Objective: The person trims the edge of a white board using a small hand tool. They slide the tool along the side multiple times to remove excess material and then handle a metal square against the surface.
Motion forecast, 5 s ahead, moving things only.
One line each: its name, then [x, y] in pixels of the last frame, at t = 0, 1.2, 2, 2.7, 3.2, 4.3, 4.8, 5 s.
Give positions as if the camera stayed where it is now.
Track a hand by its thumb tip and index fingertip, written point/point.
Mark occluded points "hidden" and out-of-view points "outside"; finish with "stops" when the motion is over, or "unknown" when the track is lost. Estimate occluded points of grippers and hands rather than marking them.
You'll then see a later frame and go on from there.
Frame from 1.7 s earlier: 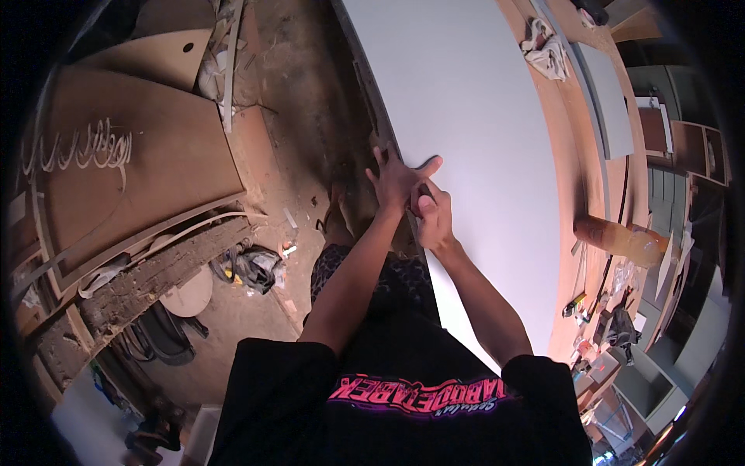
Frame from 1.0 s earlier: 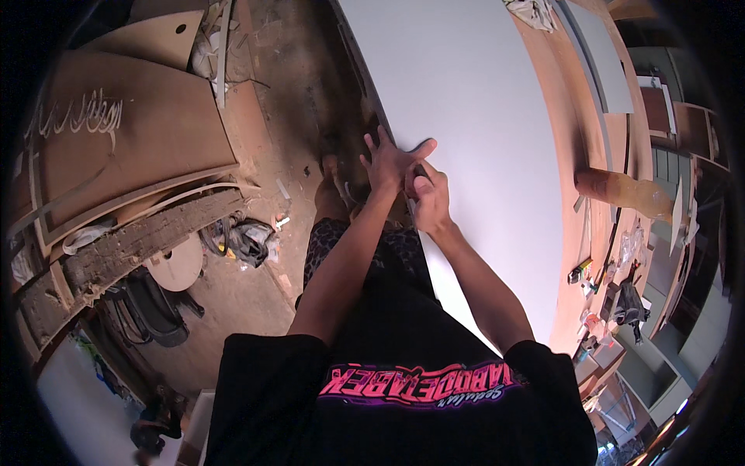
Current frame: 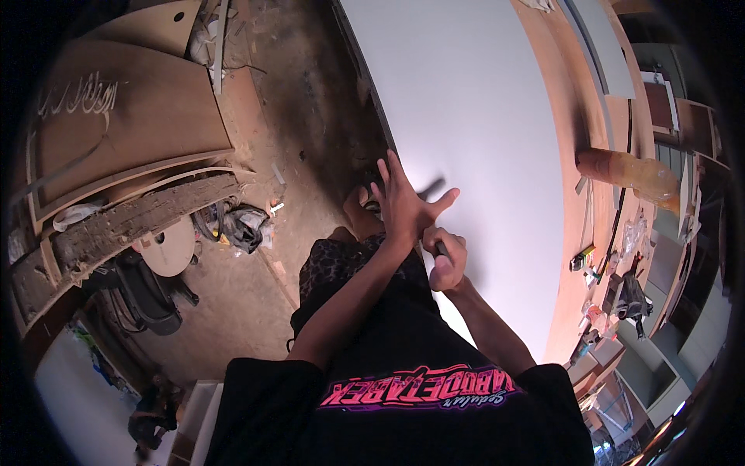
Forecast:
flat metal file with dark handle: [433, 241] [446, 285] [445, 284] [452, 323] [447, 329] [452, 365] [461, 390] [457, 379]
left hand: [456, 194]/[389, 156] [471, 247]/[403, 208] [469, 248]/[406, 220] [474, 289]/[420, 260] [468, 302]/[418, 276] [470, 340]/[422, 324] [476, 364]/[437, 345] [473, 360]/[434, 341]
right hand: [438, 255]/[427, 244] [457, 314]/[447, 299] [448, 299]/[438, 284] [458, 348]/[448, 333] [458, 353]/[445, 342] [454, 383]/[449, 372] [461, 405]/[457, 393] [460, 396]/[456, 386]

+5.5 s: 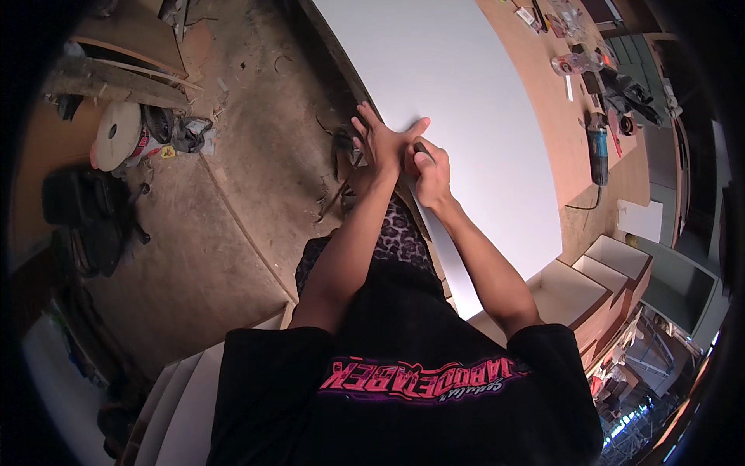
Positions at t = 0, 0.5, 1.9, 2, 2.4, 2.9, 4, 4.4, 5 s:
flat metal file with dark handle: [411, 149] [440, 221] [456, 270] [467, 292] [473, 303] [464, 289] [462, 339] [498, 340] [550, 299]
left hand: [430, 127]/[359, 110] [450, 172]/[383, 149] [469, 240]/[411, 219] [477, 255]/[418, 232] [478, 269]/[424, 249] [479, 271]/[423, 250] [421, 289]/[402, 274] [450, 305]/[452, 297] [444, 304]/[440, 296]
right hand: [419, 159]/[413, 167] [443, 216]/[435, 221] [466, 290]/[459, 287] [478, 307]/[467, 301] [483, 317]/[471, 312] [476, 306]/[468, 306] [485, 343]/[479, 347] [505, 345]/[497, 348] [560, 290]/[554, 296]

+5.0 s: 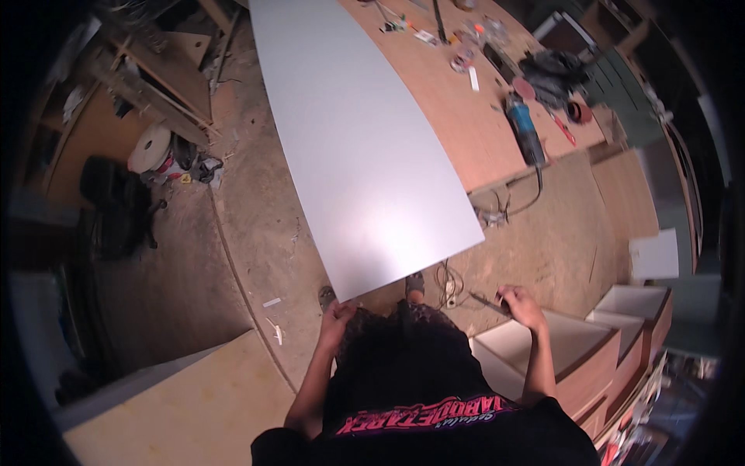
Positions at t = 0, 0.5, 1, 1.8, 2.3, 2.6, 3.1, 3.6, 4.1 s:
flat metal file with dark handle: [490, 304] [456, 281] [351, 314] [333, 301] [343, 299] [350, 295] [358, 290] [395, 269] [441, 247]
left hand: [348, 303]/[350, 299] [352, 285]/[363, 280] [333, 317]/[337, 311] [332, 258]/[330, 299] [339, 258]/[341, 294] [352, 248]/[348, 292] [362, 250]/[360, 292] [386, 237]/[374, 281] [422, 220]/[398, 270]
right hand: [500, 288]/[498, 302] [464, 288]/[465, 297] [373, 298]/[388, 292] [346, 288]/[358, 285] [349, 285]/[361, 284] [365, 275]/[377, 273] [367, 271]/[382, 272] [402, 270]/[407, 266] [449, 252]/[450, 248]

